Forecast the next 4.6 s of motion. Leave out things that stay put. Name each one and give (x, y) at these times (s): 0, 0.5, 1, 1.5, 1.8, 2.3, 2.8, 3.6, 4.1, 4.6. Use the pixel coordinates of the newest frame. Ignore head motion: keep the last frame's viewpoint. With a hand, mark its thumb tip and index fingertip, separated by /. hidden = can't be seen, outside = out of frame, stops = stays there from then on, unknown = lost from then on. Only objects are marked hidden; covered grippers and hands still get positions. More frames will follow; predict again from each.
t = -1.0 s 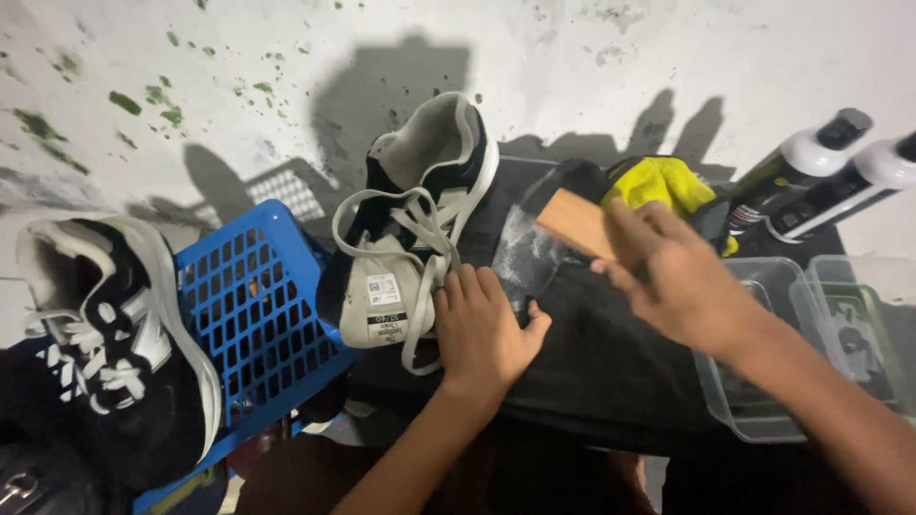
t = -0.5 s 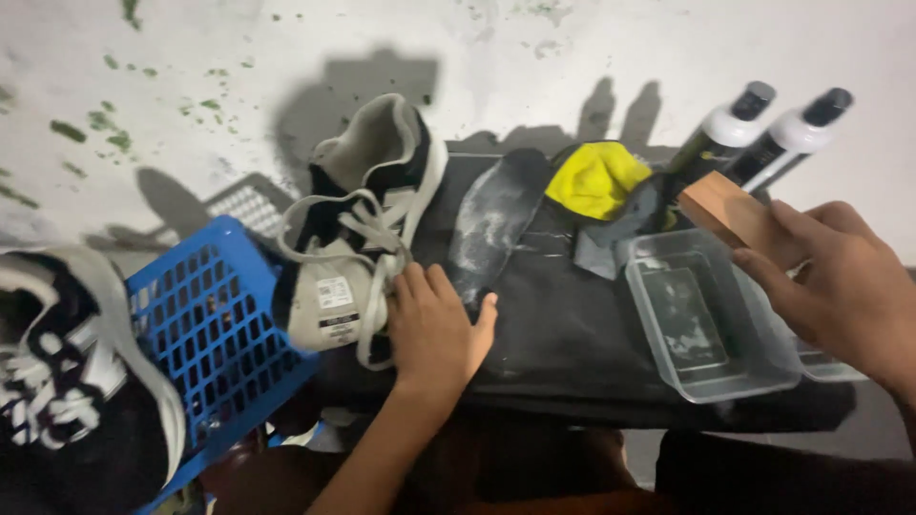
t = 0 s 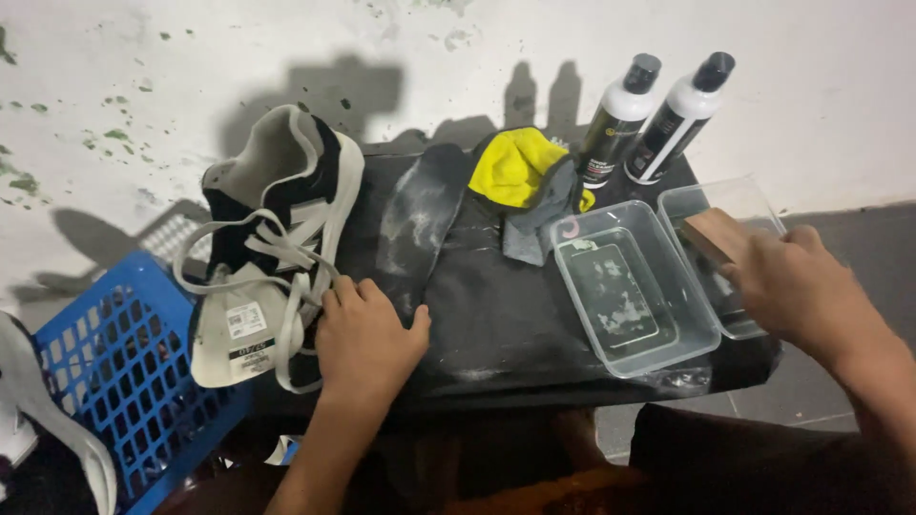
wooden scrub brush: (723, 240) (657, 216) (428, 272) (418, 273) (414, 294) (414, 271) (405, 265) (404, 271) (394, 302) (402, 284)
black shoe insole: (419, 226) (419, 226) (419, 226) (420, 233) (440, 238) (442, 227) (437, 223) (439, 225) stops
left hand: (423, 311)/(370, 299) (397, 296)/(364, 274) (365, 304)/(369, 282) (430, 354)/(361, 317) (417, 351)/(368, 308) (411, 345)/(356, 317) (410, 342)/(352, 319) (414, 340)/(363, 327) (416, 340)/(370, 330) (415, 340)/(363, 320)
right hand: (727, 273)/(755, 269) (679, 269)/(681, 210) (452, 302)/(438, 247) (444, 309)/(429, 255) (439, 331)/(424, 279) (439, 313)/(427, 259) (430, 307)/(418, 254) (438, 306)/(418, 246) (410, 343)/(409, 279) (422, 322)/(416, 261)

